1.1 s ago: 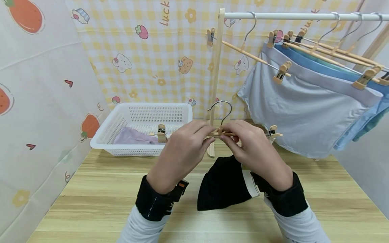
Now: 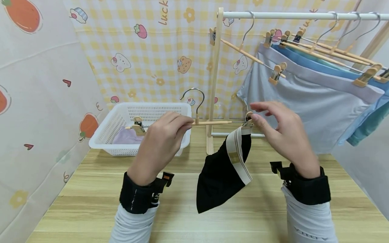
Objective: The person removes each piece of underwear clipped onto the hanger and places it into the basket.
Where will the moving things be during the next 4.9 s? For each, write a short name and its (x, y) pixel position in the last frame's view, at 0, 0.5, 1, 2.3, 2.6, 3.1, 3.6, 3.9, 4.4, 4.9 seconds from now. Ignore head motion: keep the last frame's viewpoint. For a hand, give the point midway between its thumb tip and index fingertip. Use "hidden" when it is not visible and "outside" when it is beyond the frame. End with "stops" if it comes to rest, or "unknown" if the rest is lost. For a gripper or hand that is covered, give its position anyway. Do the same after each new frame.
wooden clip hanger: (197, 123) (194, 123) (196, 123) (196, 123) (200, 125) (209, 131) (214, 134) (215, 134) (229, 125) (235, 123)
black underwear: (224, 172) (223, 173) (223, 181) stops
left hand: (190, 125) (188, 124) (189, 124) (189, 125) (193, 126) (203, 131) (209, 135) (211, 135) (227, 144) (237, 160)
right hand: (250, 111) (246, 119) (247, 118) (246, 119) (240, 119) (219, 131) (214, 138) (216, 137) (227, 130) (235, 126)

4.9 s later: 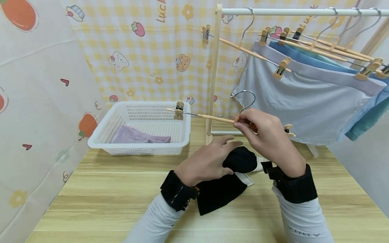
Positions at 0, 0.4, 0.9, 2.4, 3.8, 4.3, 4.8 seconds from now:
wooden clip hanger: (234, 122) (233, 122) (232, 123) (234, 122) (233, 123) (237, 122) (262, 112)
black underwear: (226, 182) (231, 180) (235, 177) (200, 136) (143, 121) (133, 133) (133, 133)
left hand: (236, 158) (233, 167) (235, 180) (196, 119) (132, 109) (143, 108) (161, 106)
right hand: (234, 125) (233, 126) (232, 127) (235, 126) (233, 128) (237, 126) (260, 114)

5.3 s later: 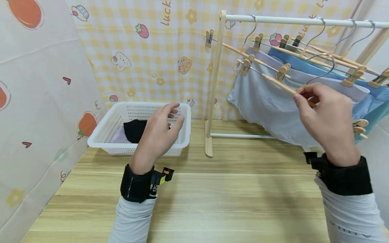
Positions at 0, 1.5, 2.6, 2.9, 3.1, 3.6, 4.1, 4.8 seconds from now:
wooden clip hanger: (297, 93) (285, 51) (263, 53) (264, 54) (265, 54) (262, 53) stops
left hand: (179, 111) (185, 130) (188, 131) (188, 132) unknown
right hand: (296, 94) (285, 52) (263, 53) (265, 53) (269, 51) (300, 45) (308, 55) (302, 58)

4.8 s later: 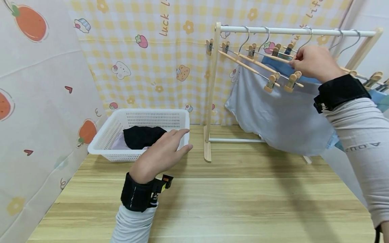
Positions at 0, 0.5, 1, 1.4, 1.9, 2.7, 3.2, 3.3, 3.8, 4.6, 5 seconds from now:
wooden clip hanger: (293, 63) (300, 58) (298, 75) (290, 93) (271, 118) (236, 140) (229, 137) (228, 136) stops
light gray underwear: (281, 113) (281, 113) (281, 113) (280, 134) (270, 151) (237, 164) (224, 166) (217, 167) stops
right hand: (293, 65) (299, 60) (298, 77) (290, 94) (269, 118) (236, 142) (227, 140) stops

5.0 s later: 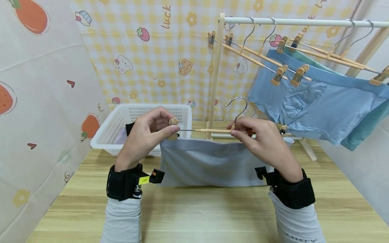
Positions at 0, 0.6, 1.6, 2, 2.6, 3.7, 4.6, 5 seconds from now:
wooden clip hanger: (232, 131) (232, 132) (231, 133) (231, 131) (228, 134) (218, 137) (202, 127) (195, 124)
light gray underwear: (216, 163) (214, 166) (236, 183) (236, 183) (236, 183) (234, 184) (237, 174) (235, 172)
left hand: (174, 127) (173, 128) (174, 130) (181, 123) (198, 127) (210, 138) (192, 129) (184, 125)
right hand: (229, 134) (230, 135) (227, 135) (228, 135) (224, 136) (219, 139) (245, 118) (247, 116)

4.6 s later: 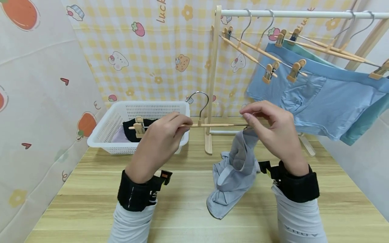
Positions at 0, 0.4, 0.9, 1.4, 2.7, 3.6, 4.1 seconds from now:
wooden clip hanger: (199, 125) (192, 122) (190, 121) (190, 122) (192, 120) (212, 129) (212, 130)
light gray underwear: (235, 172) (233, 169) (234, 170) (235, 169) (232, 181) stops
left hand: (189, 127) (181, 123) (179, 122) (179, 123) (181, 122) (201, 131) (204, 131)
right hand: (242, 115) (245, 112) (246, 113) (247, 115) (246, 110) (218, 123) (213, 131)

